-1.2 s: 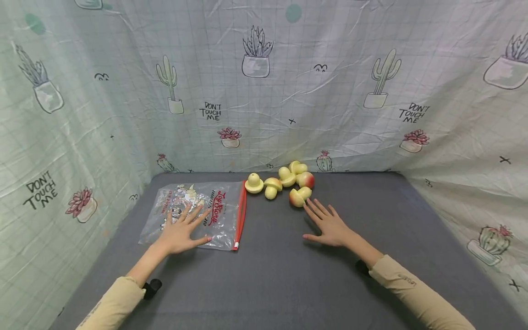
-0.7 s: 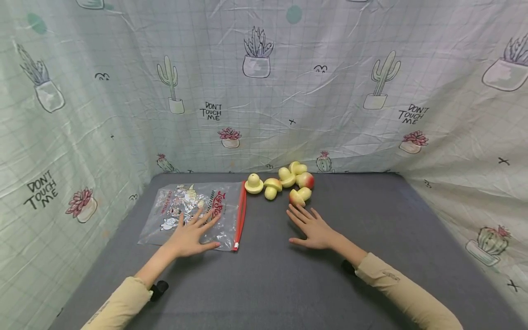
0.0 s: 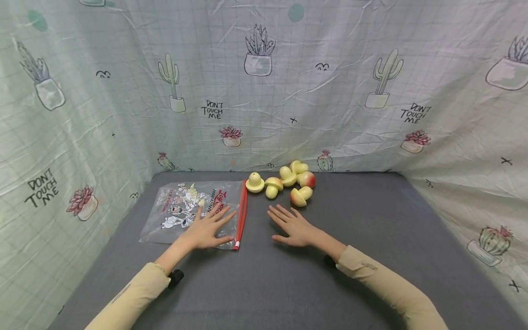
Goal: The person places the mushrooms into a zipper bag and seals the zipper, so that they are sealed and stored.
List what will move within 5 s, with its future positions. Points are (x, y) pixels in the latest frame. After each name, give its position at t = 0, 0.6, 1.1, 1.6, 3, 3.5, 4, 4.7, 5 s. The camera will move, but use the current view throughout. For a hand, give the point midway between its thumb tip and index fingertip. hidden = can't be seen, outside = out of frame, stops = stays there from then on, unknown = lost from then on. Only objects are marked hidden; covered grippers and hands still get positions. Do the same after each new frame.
right hand: (268, 225) (259, 219) (250, 214) unknown

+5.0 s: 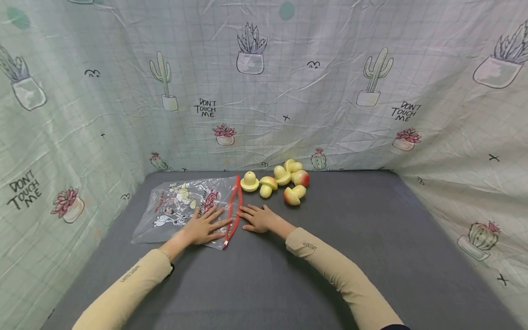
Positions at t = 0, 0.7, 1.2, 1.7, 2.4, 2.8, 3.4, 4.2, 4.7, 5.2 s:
left hand: (225, 228) (215, 228) (212, 230) (213, 235) stops

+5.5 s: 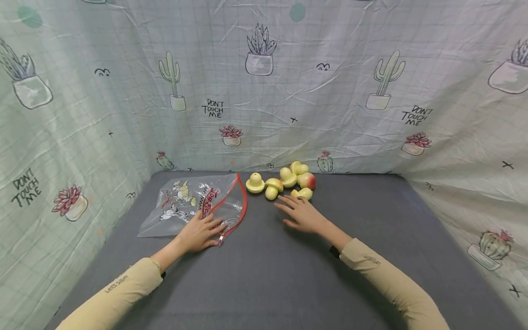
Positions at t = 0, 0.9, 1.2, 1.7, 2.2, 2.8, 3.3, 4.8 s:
yellow toy mushroom with reddish cap: (301, 195) (301, 195) (301, 195) (300, 199) (300, 200) (299, 200) (300, 200) (274, 201)
right hand: (278, 214) (301, 198) (304, 195) (305, 195) (301, 197) (301, 198) (304, 200) (278, 203)

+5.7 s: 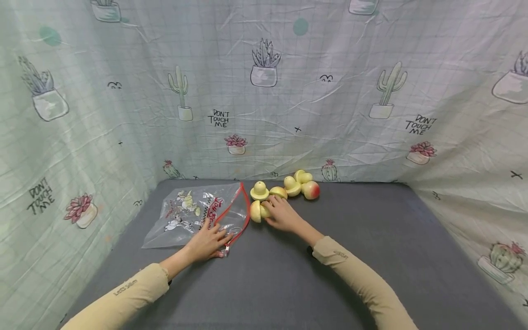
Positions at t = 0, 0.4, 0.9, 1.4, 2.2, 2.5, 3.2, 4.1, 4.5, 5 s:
yellow toy mushroom with reddish cap: (258, 212) (249, 213) (246, 210) (244, 205) (241, 206) (240, 206) stops
right hand: (262, 212) (253, 213) (248, 209) (247, 207) (243, 207) (241, 207) (237, 214) (237, 218) (238, 221) (241, 221)

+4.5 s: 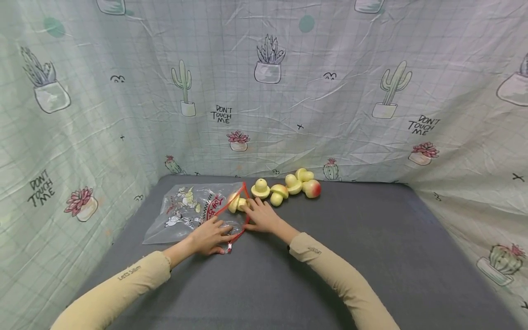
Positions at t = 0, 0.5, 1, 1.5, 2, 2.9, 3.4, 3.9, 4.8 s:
yellow toy mushroom with reddish cap: (237, 203) (237, 203) (238, 203) (235, 203) (233, 201) (228, 197) (223, 196) stops
right hand: (239, 218) (243, 218) (242, 218) (241, 218) (239, 216) (235, 212) (232, 211) stops

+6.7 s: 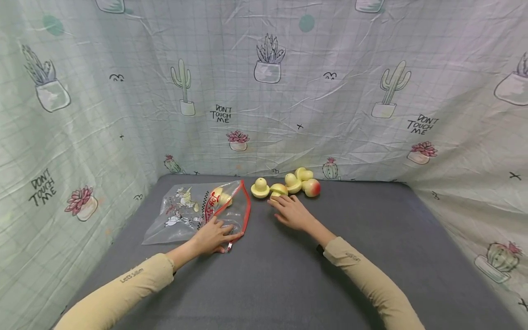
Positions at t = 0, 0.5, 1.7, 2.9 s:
right hand: (270, 209) (286, 203) (306, 187) (301, 184)

